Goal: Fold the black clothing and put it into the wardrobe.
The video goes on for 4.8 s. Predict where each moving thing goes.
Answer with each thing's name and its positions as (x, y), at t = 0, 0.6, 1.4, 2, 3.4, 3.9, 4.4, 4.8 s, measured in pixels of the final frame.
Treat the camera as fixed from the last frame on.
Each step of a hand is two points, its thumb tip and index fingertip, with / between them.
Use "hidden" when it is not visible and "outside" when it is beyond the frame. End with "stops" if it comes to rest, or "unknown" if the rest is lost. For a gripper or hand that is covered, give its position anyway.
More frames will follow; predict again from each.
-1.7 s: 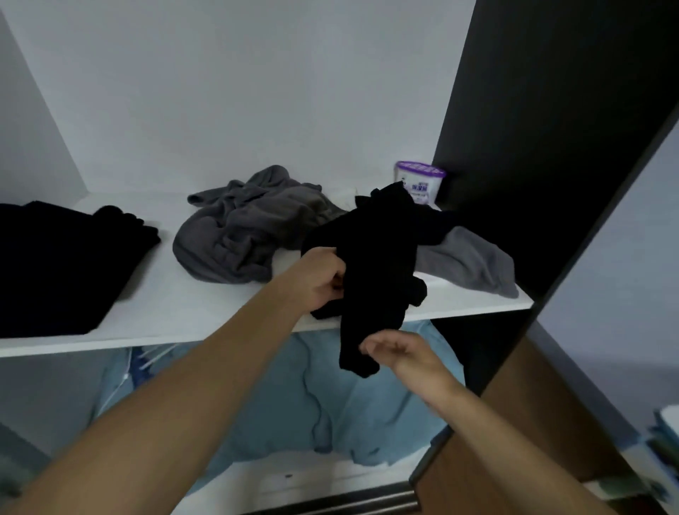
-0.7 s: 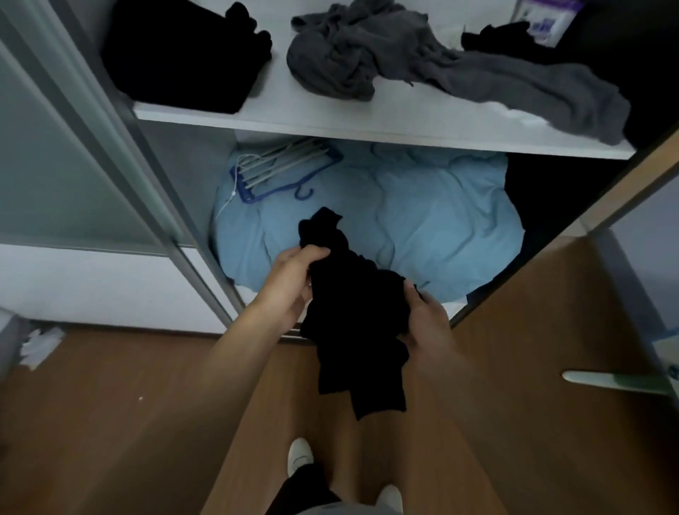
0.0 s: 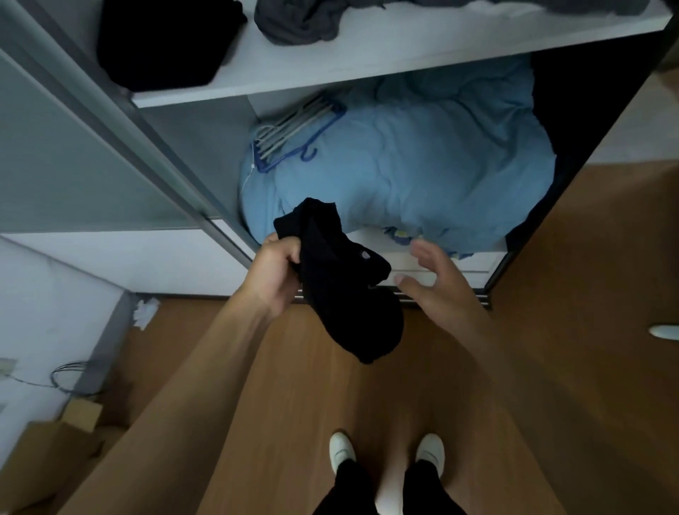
black long-sleeved top: (342, 278) (278, 322) (299, 361) (313, 386) (320, 381) (333, 370) (315, 397) (314, 396)
left hand: (303, 263)/(301, 252) (214, 299)/(213, 285) (259, 305)/(267, 308) (280, 357)/(283, 367) (267, 348)/(247, 357) (300, 333)/(310, 341) (317, 331)/(338, 350) (318, 340)/(334, 359)
right hand: (392, 274)/(405, 242) (334, 254)/(314, 250) (348, 321)/(345, 340) (324, 323)/(327, 342) (394, 331)/(420, 356) (384, 338)/(380, 370) (321, 343)/(325, 341) (341, 368)/(298, 350)

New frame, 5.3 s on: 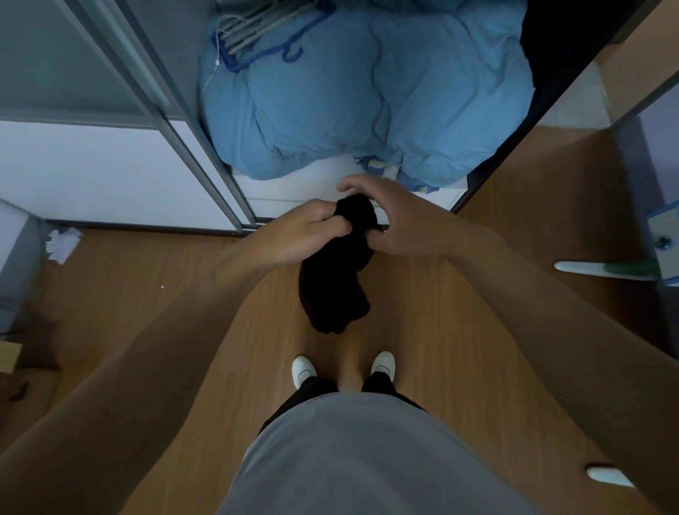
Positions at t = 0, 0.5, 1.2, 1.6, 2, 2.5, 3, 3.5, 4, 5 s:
black long-sleeved top: (334, 271) (328, 254) (354, 248) (333, 256) (319, 236) (320, 242) (338, 252) (336, 255) (334, 253) (325, 263)
left hand: (349, 225)/(344, 240) (294, 225)/(292, 215) (327, 224)/(317, 230) (293, 232)/(302, 238) (283, 207)/(289, 219) (276, 201)/(282, 213) (294, 225)/(286, 235) (288, 249)/(291, 258) (254, 253)/(261, 256) (238, 198)/(237, 212)
right hand: (368, 234)/(343, 198) (346, 192)/(352, 205) (332, 174)/(350, 187) (343, 195)/(328, 189) (373, 220)/(352, 202) (335, 187)/(347, 206) (356, 186)/(345, 198) (350, 168)/(355, 184) (315, 195)/(354, 204) (347, 233)/(342, 238)

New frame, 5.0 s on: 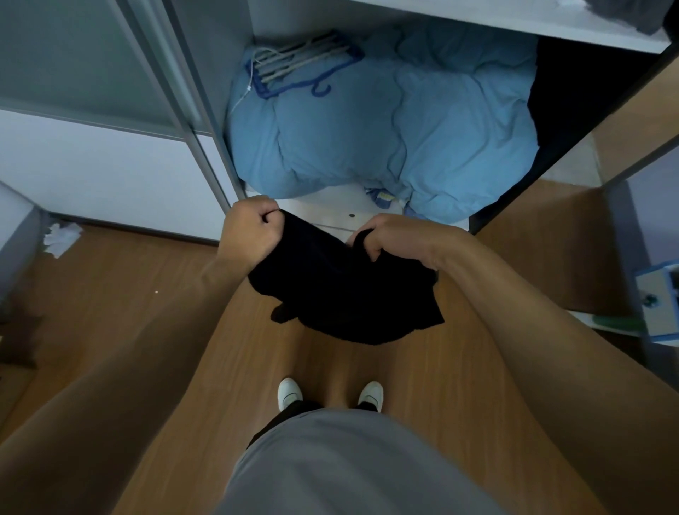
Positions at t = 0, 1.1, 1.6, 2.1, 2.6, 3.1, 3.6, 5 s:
black long-sleeved top: (345, 287) (364, 290) (371, 261) (334, 264) (330, 246) (353, 272) (365, 255) (339, 272)
left hand: (268, 216)/(265, 230) (339, 268)/(355, 267) (337, 248)/(356, 257) (314, 200)/(333, 209) (333, 187)/(345, 210) (314, 222)/(319, 234) (318, 210)/(329, 219) (309, 205)/(302, 221)
right hand: (372, 261)/(363, 265) (354, 242)/(328, 234) (391, 178)/(383, 174) (367, 245)/(350, 254) (331, 258)/(335, 217) (356, 222)/(365, 209) (414, 196)/(406, 196) (399, 228)/(407, 227)

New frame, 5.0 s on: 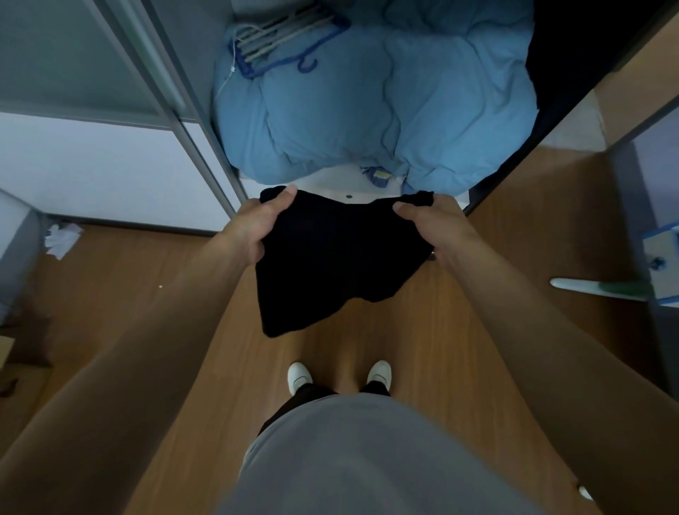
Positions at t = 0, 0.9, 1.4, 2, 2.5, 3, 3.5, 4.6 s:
black long-sleeved top: (334, 253) (332, 239) (325, 193) (331, 222) (405, 219) (404, 233) (380, 275) (201, 197)
left hand: (298, 185)/(293, 203) (281, 211)/(295, 190) (258, 159)/(276, 152) (293, 200)/(313, 218) (339, 210)/(348, 219) (344, 192)/(356, 205) (314, 253)/(316, 266) (194, 173)/(192, 154)
right hand: (393, 202)/(401, 201) (383, 219)/(395, 231) (367, 171)/(366, 174) (393, 171)/(375, 176) (450, 175)/(430, 191) (411, 241)/(401, 235) (417, 253)/(412, 255) (329, 212)/(320, 207)

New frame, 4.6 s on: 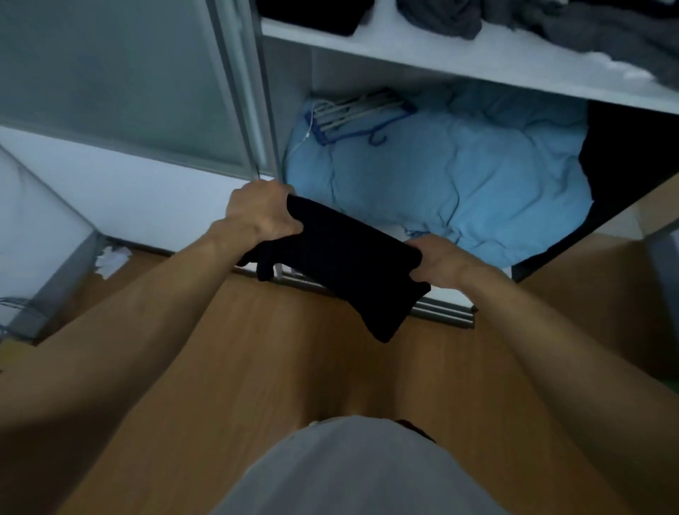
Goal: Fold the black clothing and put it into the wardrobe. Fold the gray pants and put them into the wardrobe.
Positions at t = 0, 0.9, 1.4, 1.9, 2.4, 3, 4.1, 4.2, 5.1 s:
black long-sleeved top: (348, 260) outside outside outside outside stops
gray pants: (520, 19) (520, 19) (520, 19) (520, 19) outside outside outside outside outside
left hand: (298, 226)/(295, 209) outside outside outside outside outside (465, 58)/(470, 45) (466, 49)/(473, 35) (422, 46)/(458, 27)
right hand: (412, 276)/(404, 270) outside outside outside outside (456, 27)/(460, 27) (620, 35)/(609, 42) (638, 21)/(630, 24) (475, 81)/(482, 10)

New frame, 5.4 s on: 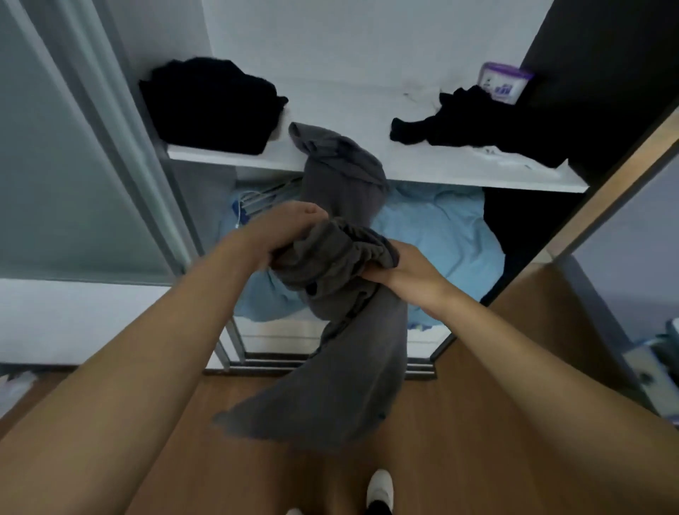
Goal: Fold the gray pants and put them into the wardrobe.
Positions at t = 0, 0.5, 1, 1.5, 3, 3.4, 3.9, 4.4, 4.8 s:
gray pants: (342, 287) (387, 364) (405, 329) (422, 336) (412, 335) (404, 358) (408, 342) (389, 328) (402, 317)
left hand: (324, 226)/(328, 229) (347, 306)/(355, 297) (419, 243)/(444, 244) (460, 289)/(449, 198) (396, 275)/(395, 280) (395, 329)/(383, 326) (410, 293)/(430, 281) (407, 280)/(410, 276) (390, 263)/(389, 263)
right hand: (355, 270)/(356, 256) (376, 312)/(379, 310) (444, 306)/(447, 278) (433, 267)/(456, 284) (440, 294)/(455, 300) (462, 301)/(463, 306) (449, 291)/(447, 305) (413, 342)/(428, 311) (465, 282)/(466, 273)

